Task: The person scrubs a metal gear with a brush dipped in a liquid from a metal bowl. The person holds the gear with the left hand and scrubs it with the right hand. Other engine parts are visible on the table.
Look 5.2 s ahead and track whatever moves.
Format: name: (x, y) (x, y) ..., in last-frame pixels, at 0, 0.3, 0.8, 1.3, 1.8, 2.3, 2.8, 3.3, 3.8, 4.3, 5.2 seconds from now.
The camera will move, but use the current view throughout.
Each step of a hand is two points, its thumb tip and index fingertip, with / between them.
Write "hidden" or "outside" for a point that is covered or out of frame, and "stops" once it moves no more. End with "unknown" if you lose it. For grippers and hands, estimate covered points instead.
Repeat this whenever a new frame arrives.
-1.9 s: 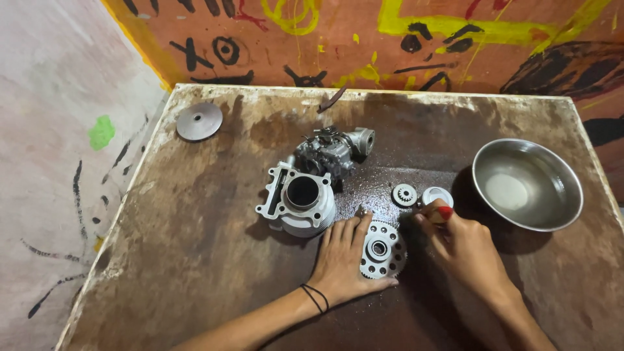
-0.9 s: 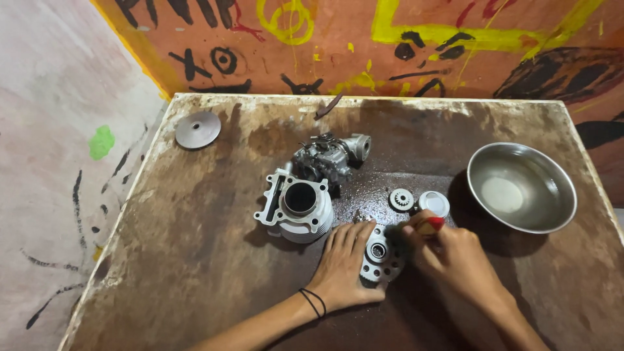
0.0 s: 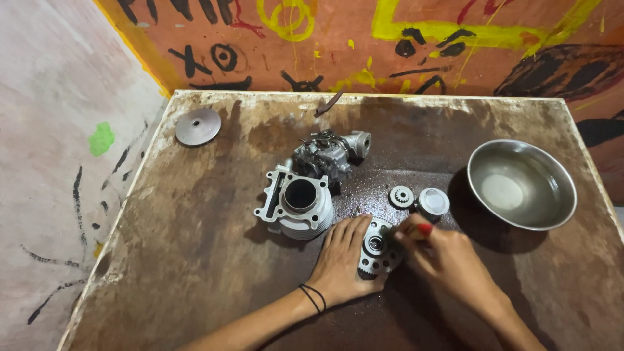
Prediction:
brush with red-tipped handle: (409, 235) (398, 239) (405, 229) (402, 232) (398, 239) (398, 239) (407, 229) (396, 241) (395, 245) (401, 232) (398, 242)
right hand: (405, 239)/(407, 233) (399, 251)/(397, 234) (404, 243)/(404, 230) (399, 254)/(399, 238) (395, 256)/(399, 240) (401, 252)/(398, 233) (404, 243)/(405, 232) (395, 258)/(399, 242) (400, 257)/(399, 241) (402, 243)/(401, 225) (400, 258)/(398, 242)

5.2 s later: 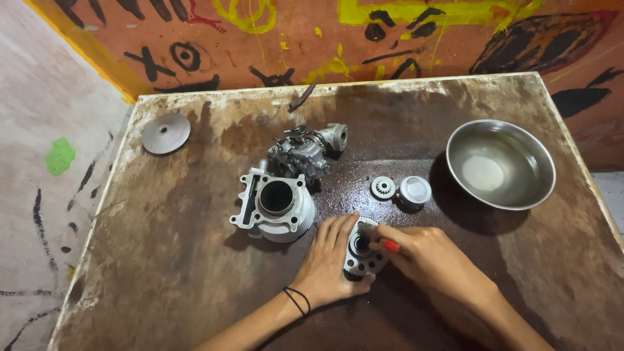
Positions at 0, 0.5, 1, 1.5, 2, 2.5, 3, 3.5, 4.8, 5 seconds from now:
brush with red-tipped handle: (378, 238) (383, 234) (388, 223) (388, 226) (386, 229) (385, 229) (381, 234) (383, 231) (387, 224) (387, 223)
right hand: (381, 254)/(378, 238) (384, 245)/(378, 226) (385, 236)/(383, 223) (383, 243)/(385, 232) (381, 245)/(379, 232) (377, 245)/(378, 234) (381, 245)/(380, 231) (381, 242)/(385, 230) (385, 231)/(387, 222) (382, 234)/(383, 225)

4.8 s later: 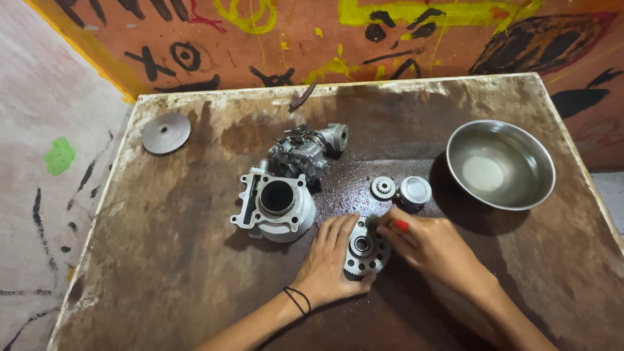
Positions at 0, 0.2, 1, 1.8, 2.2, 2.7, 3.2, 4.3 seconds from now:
right hand: (385, 231)/(387, 222) (383, 234)/(384, 225) (385, 239)/(384, 230) (384, 241)/(384, 231) (387, 233)/(387, 223) (384, 237)/(383, 224) (382, 243)/(380, 234) (385, 231)/(387, 224)

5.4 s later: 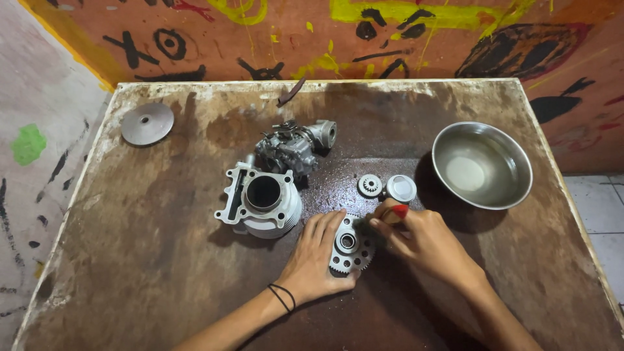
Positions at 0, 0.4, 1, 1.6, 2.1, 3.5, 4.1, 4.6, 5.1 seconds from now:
brush with red-tipped handle: (384, 217) (383, 221) (383, 225) (386, 218) (386, 233) (380, 248) (383, 246) (383, 241) (386, 226)
right hand: (373, 228)/(374, 222) (377, 228)/(378, 220) (375, 240)/(375, 234) (375, 233)/(378, 229) (381, 253)/(380, 243) (380, 263)/(373, 251) (379, 260)/(371, 244) (379, 245)/(382, 239) (382, 242)/(377, 229)

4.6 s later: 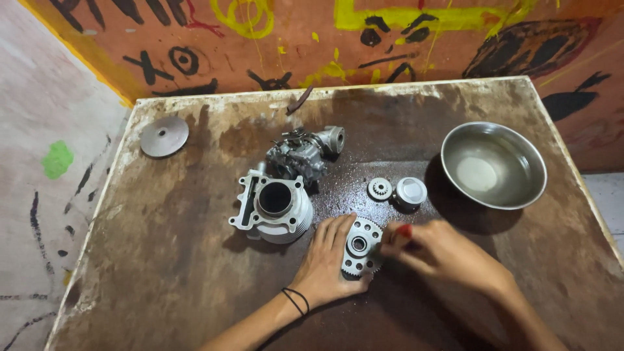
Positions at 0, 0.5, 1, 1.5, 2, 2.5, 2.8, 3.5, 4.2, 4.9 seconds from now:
brush with red-tipped handle: (393, 242) (396, 228) (391, 240) (391, 248) (395, 233) (393, 232) (394, 231) (393, 239) (395, 248) (397, 222)
right hand: (389, 246)/(392, 240) (392, 243)/(387, 231) (387, 261)/(382, 252) (391, 260)/(388, 250) (394, 244)/(387, 227) (389, 249)/(389, 240) (389, 246)/(390, 234) (393, 249)/(388, 235) (391, 269)/(384, 257) (397, 242)/(391, 227)

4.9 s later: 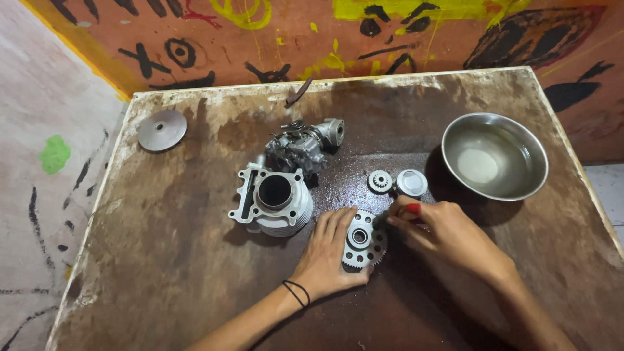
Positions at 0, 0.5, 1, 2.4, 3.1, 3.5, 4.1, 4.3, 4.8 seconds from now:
brush with red-tipped handle: (399, 214) (394, 229) (392, 231) (392, 218) (386, 237) (387, 239) (387, 237) (386, 239) (389, 230)
left hand: (366, 274)/(353, 208) (368, 273)/(352, 209) (366, 274)/(352, 209) (349, 268)/(355, 208) (368, 271)/(355, 210) stops
right hand: (399, 235)/(392, 220) (395, 251)/(381, 233) (389, 240)/(388, 230) (391, 240)/(385, 223) (385, 246)/(386, 233) (389, 261)/(380, 245) (387, 257)/(383, 246) (387, 252)/(382, 239) (393, 244)/(383, 225)

